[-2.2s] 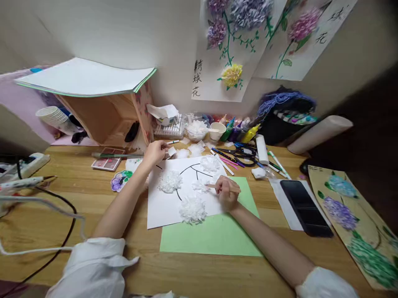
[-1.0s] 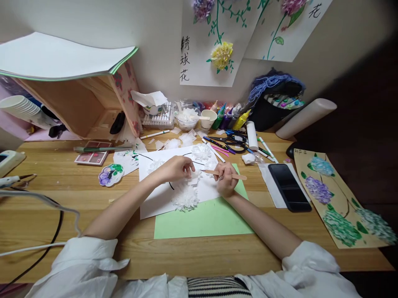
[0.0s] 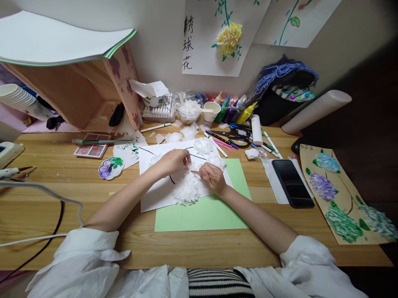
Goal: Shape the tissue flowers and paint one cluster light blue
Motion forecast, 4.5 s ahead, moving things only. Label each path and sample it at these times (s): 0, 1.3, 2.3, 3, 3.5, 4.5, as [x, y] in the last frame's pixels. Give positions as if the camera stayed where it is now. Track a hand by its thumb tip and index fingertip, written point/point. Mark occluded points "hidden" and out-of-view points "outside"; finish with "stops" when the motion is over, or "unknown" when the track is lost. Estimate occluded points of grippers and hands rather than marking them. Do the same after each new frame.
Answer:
pointed wooden stick: [203, 175] [203, 171] [202, 172] [203, 164] [196, 156] [226, 159]
left hand: [185, 168]/[189, 165] [175, 167]/[178, 164] [174, 166]/[179, 164] [175, 166]/[178, 164] [174, 166]/[179, 164] [172, 138]/[172, 137]
right hand: [202, 170]/[202, 178] [203, 165]/[202, 175] [199, 165]/[200, 175] [200, 155]/[200, 167] [191, 149]/[194, 160] [232, 150]/[223, 160]

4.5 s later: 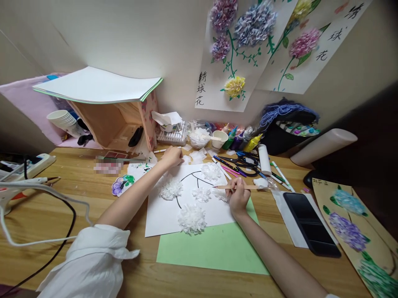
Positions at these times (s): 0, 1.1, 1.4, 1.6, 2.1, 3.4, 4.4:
pointed wooden stick: [235, 187] [233, 187] [232, 188] [234, 187] [233, 199] [217, 200] [214, 197]
small white tissue piece: hidden [185, 153] [183, 151] [185, 154] [206, 197] [202, 198] [201, 197]
left hand: [183, 161]/[183, 159] [182, 151]/[181, 153] [182, 148]/[182, 148] [186, 148]/[184, 149] [203, 197]/[203, 198] [184, 186]/[188, 185] [184, 184]/[187, 186]
right hand: [241, 179]/[232, 187] [239, 179]/[231, 189] [238, 179]/[231, 188] [240, 180]/[232, 188] [238, 189]/[230, 201] [217, 193]/[214, 204] [212, 190]/[211, 200]

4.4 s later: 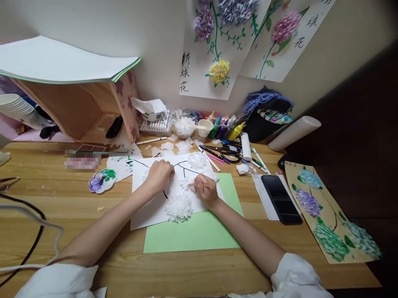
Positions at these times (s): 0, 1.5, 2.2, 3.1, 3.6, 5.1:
pointed wooden stick: [199, 185] [228, 185] [227, 185] [230, 191] [215, 188] [207, 179]
small white tissue piece: hidden [182, 146] [174, 142] [199, 188] [196, 185] [193, 185]
left hand: [169, 176]/[173, 177] [178, 145]/[178, 147] [172, 141]/[172, 141] [195, 186]/[195, 187] [193, 179]/[194, 179] [175, 176]/[177, 178]
right hand: [197, 179]/[196, 189] [229, 178]/[221, 188] [230, 177]/[221, 186] [234, 184]/[223, 193] [214, 181]/[210, 191] [203, 173]/[204, 183]

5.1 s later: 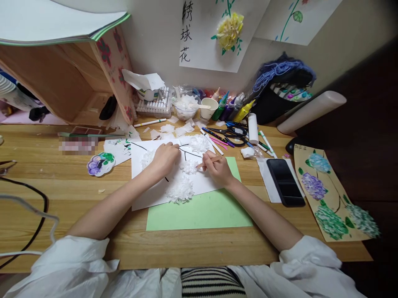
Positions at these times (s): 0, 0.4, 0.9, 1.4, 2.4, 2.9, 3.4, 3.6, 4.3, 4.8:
pointed wooden stick: [209, 162] [197, 155] [227, 159] [238, 166] [239, 169] [218, 171] [216, 169] [214, 169] [212, 168] [219, 170]
small white tissue piece: hidden hidden hidden [180, 129] [209, 169] [200, 170] [197, 169] [195, 169] [195, 167] hidden
left hand: [175, 159]/[177, 161] [175, 158]/[176, 161] [174, 159]/[176, 162] [178, 134]/[178, 134] [201, 169]/[204, 172] [197, 167]/[199, 168] unknown
right hand: [204, 155]/[205, 167] [194, 154]/[199, 163] [228, 150]/[221, 163] [244, 156]/[235, 166] [249, 159]/[236, 169] [216, 165]/[212, 174] [213, 165]/[210, 175] [210, 164]/[208, 174] [209, 164]/[207, 174] [218, 165]/[212, 175]

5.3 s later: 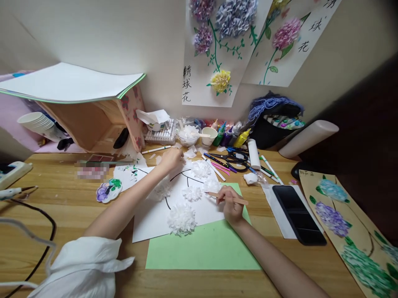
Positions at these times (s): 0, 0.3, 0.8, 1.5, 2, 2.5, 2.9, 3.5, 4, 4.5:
pointed wooden stick: [227, 198] [226, 198] [229, 199] [228, 199] [229, 199] [235, 202] [226, 207] [220, 201] stops
small white tissue piece: hidden hidden [185, 161] [184, 161] [184, 164] [201, 188] [204, 202] [199, 200] stops
left hand: [183, 162]/[182, 158] [182, 164]/[183, 162] [181, 162]/[181, 163] [181, 160]/[180, 160] [180, 161]/[182, 162] [198, 183]/[196, 185] [202, 197]/[201, 200] [179, 180]/[183, 178] [183, 178]/[180, 183] [180, 179]/[180, 183]
right hand: [227, 191]/[219, 201] [226, 192]/[219, 202] [229, 192]/[221, 202] [229, 192]/[221, 202] [229, 192]/[222, 202] [238, 195]/[228, 203] [225, 200]/[221, 212] [217, 195]/[214, 206] stops

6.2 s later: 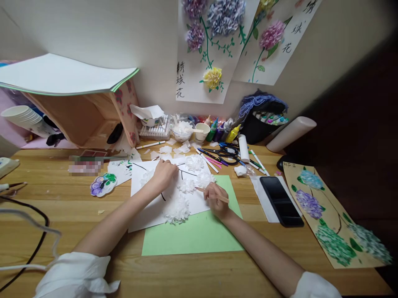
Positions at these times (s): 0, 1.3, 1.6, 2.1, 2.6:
pointed wooden stick: [212, 195] [219, 189] stops
left hand: [176, 171]/[175, 177] [179, 156]/[179, 156] [177, 154]/[178, 155] [173, 149]/[175, 148] [173, 147]/[173, 147]
right hand: [209, 188]/[207, 198] [219, 183]/[212, 188] stops

